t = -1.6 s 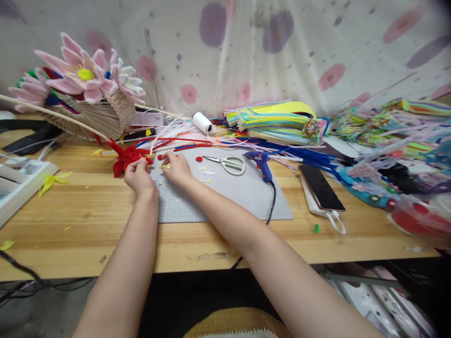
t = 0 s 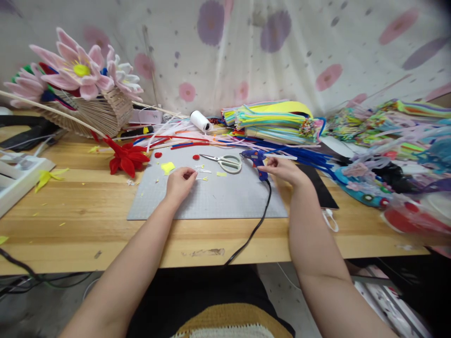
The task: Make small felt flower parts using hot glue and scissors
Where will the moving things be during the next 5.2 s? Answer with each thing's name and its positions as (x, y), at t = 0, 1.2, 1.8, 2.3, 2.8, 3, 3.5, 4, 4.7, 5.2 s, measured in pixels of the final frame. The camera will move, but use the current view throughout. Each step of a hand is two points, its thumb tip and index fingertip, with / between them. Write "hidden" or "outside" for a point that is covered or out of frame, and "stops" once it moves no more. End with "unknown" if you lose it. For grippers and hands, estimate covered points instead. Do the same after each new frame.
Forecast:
blue hot glue gun: (257, 161) (229, 164) (223, 169) (222, 169) (223, 169) (223, 169) (229, 165) (225, 168) (227, 168) (263, 154)
right hand: (256, 169)/(264, 170) (223, 172)/(228, 178) (216, 177)/(219, 178) (216, 177)/(218, 178) (217, 177)/(219, 178) (217, 177)/(220, 178) (222, 174)/(227, 177) (219, 176)/(224, 179) (223, 176)/(225, 176) (255, 159)/(258, 161)

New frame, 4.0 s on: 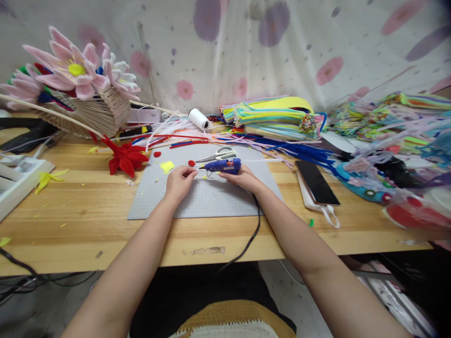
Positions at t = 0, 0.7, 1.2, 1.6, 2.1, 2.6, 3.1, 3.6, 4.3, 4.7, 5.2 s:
blue hot glue gun: (225, 166) (227, 166) (263, 151) (260, 156) stops
small yellow felt strip: (220, 173) (220, 173) (220, 173) (220, 173) (219, 172) (208, 169) (201, 169) (201, 170) (201, 170) (204, 169) (202, 175)
left hand: (196, 172)/(196, 173) (195, 171)/(195, 173) (194, 170)/(194, 171) (194, 170)/(194, 171) (195, 172)/(195, 172) (194, 171)/(195, 173) (196, 171)/(196, 174) (195, 170)/(196, 174) (196, 172)/(196, 170) (192, 169)/(192, 161) (201, 170)/(199, 166)
right hand: (219, 174)/(224, 177) (222, 174)/(225, 174) (255, 156)/(258, 158) (254, 174)/(264, 173) (225, 172)/(223, 166) (212, 171)/(208, 166) (204, 171)/(204, 167) (203, 173)/(202, 169) (203, 174)/(203, 170) (206, 172)/(207, 169) (203, 176)/(203, 172)

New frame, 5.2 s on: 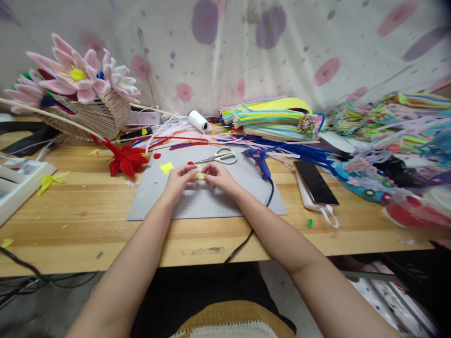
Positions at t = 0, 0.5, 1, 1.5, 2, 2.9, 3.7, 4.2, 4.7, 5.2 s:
left hand: (200, 171)/(198, 167) (201, 170)/(197, 165) (200, 169)/(197, 164) (170, 159)/(165, 159) (204, 172)/(199, 167) (203, 173)/(200, 163) (202, 170)/(199, 165) (203, 171)/(195, 165) (202, 169)/(191, 164) (202, 170)/(192, 163)
right hand: (202, 177)/(202, 173) (196, 175)/(205, 168) (201, 170)/(212, 165) (204, 171)/(213, 165) (202, 175)/(207, 166) stops

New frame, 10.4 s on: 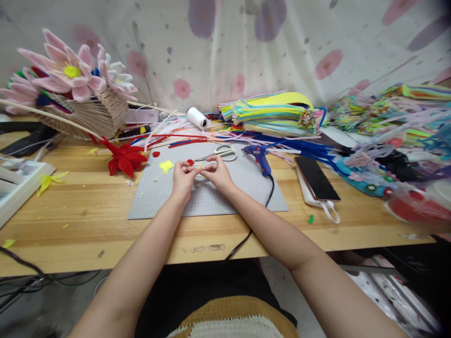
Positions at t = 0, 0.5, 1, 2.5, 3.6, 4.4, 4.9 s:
blue hot glue gun: (259, 156) (259, 156) (259, 156) (259, 156) (223, 164) stops
right hand: (199, 171)/(207, 162) (200, 172)/(208, 164) (201, 169)/(208, 161) (258, 166)/(264, 161) (217, 173)/(225, 178) (218, 174)/(224, 177) (218, 173)/(222, 175)

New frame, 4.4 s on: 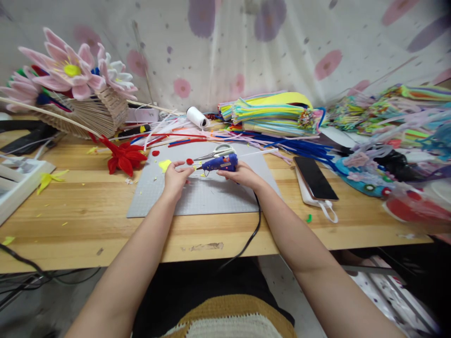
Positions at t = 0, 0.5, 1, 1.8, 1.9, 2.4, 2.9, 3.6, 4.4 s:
blue hot glue gun: (221, 163) (221, 163) (224, 160) (243, 149) (250, 147) (255, 151) (256, 155) stops
left hand: (195, 168)/(185, 163) (196, 169)/(186, 163) (197, 169)/(187, 163) (199, 169)/(187, 163) (198, 169)/(187, 163) (197, 168)/(185, 162) (197, 168)/(188, 162) (202, 165)/(195, 161) (206, 173)/(190, 159)
right hand: (217, 173)/(223, 176) (217, 172)/(221, 174) (218, 169)/(224, 172) (234, 155)/(240, 165) (241, 150)/(245, 161) (248, 155)/(254, 155) (214, 169)/(218, 169) (201, 171)/(203, 173) (200, 172)/(205, 168)

